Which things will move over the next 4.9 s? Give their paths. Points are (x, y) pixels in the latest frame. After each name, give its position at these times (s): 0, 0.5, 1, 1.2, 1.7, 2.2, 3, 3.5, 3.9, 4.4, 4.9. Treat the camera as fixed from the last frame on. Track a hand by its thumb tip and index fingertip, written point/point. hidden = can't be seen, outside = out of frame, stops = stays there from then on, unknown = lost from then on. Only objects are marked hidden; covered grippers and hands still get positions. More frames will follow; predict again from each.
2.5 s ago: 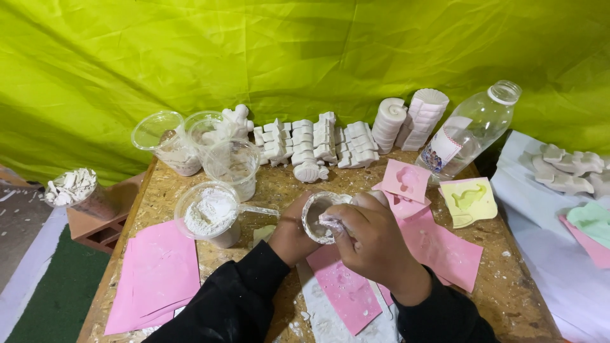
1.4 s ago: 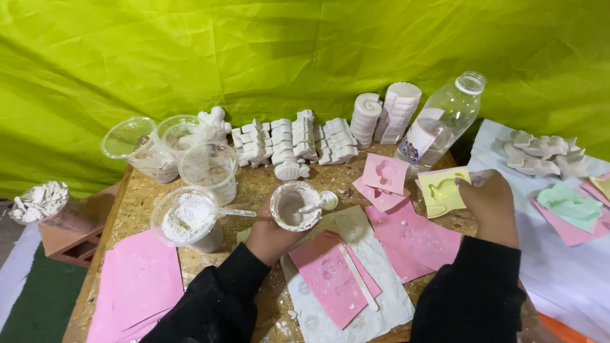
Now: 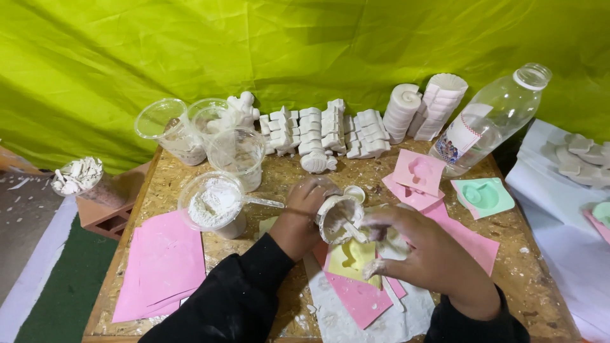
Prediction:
plaster-coated mixing cup: (340, 218) (350, 230) (354, 233) (357, 231) (352, 221) (352, 214) (348, 213) (349, 211) stops
plaster-coated stirring stick: (355, 232) (376, 230) (383, 238) (384, 241) (389, 239) (389, 236) (388, 235) (389, 236) (392, 238) (400, 243) (400, 244)
left hand: (346, 221)/(340, 193) (338, 228)/(349, 203) (345, 218)/(356, 207) (347, 219)/(360, 207) (339, 226)/(340, 179) (334, 230)/(325, 217) (333, 227)/(323, 220) (333, 226)/(323, 221) (333, 225)/(330, 218) (333, 225)/(326, 219) (329, 223)/(332, 213)
right hand: (377, 260)/(366, 221) (387, 243)/(385, 224) (386, 247)/(384, 236) (380, 246)/(377, 232) (380, 241)/(381, 231) (378, 243)/(383, 234) (374, 247)/(380, 242) (376, 249)/(382, 241) stops

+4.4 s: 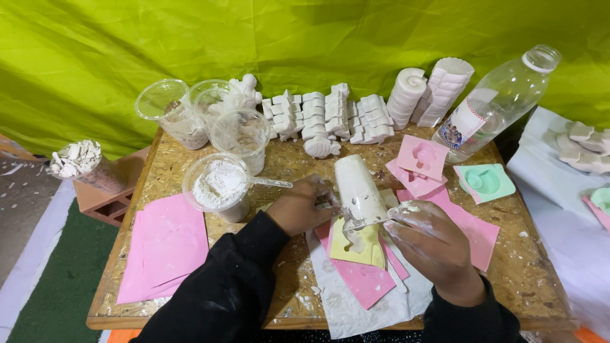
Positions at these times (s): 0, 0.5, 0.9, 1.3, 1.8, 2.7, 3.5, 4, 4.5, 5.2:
plaster-coated stirring stick: (408, 226) (407, 227) (409, 230) (406, 231) (402, 231) (394, 232) (393, 242) stops
left hand: (337, 210)/(330, 205) (334, 208)/(337, 199) (333, 207)/(340, 196) (332, 206)/(338, 198) (334, 208)/(335, 184) (335, 199)/(362, 179) (331, 195)/(360, 175) (329, 197)/(360, 176) (339, 196)/(360, 174) (334, 205)/(361, 177)
right hand: (385, 234)/(390, 228) (384, 235)/(390, 228) (384, 235)/(390, 230) (382, 239)/(388, 232) (381, 239)/(385, 232) (382, 236)/(384, 225) (405, 261)/(406, 248) (408, 260)/(412, 248) (415, 266)/(425, 252) (415, 268)/(421, 252)

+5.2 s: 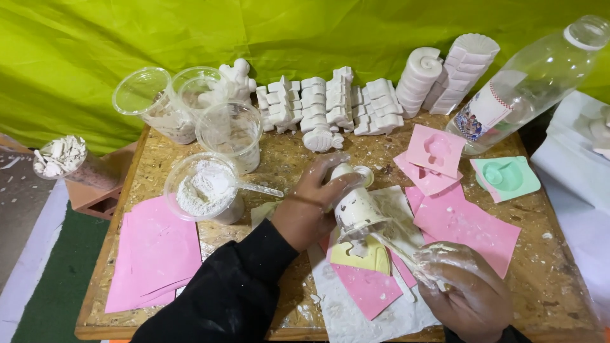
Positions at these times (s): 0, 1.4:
plaster-coated stirring stick: (400, 253) (392, 236)
left hand: (332, 206)/(361, 177) (357, 211)/(352, 171)
right hand: (421, 281)/(428, 263) (423, 261)/(432, 252)

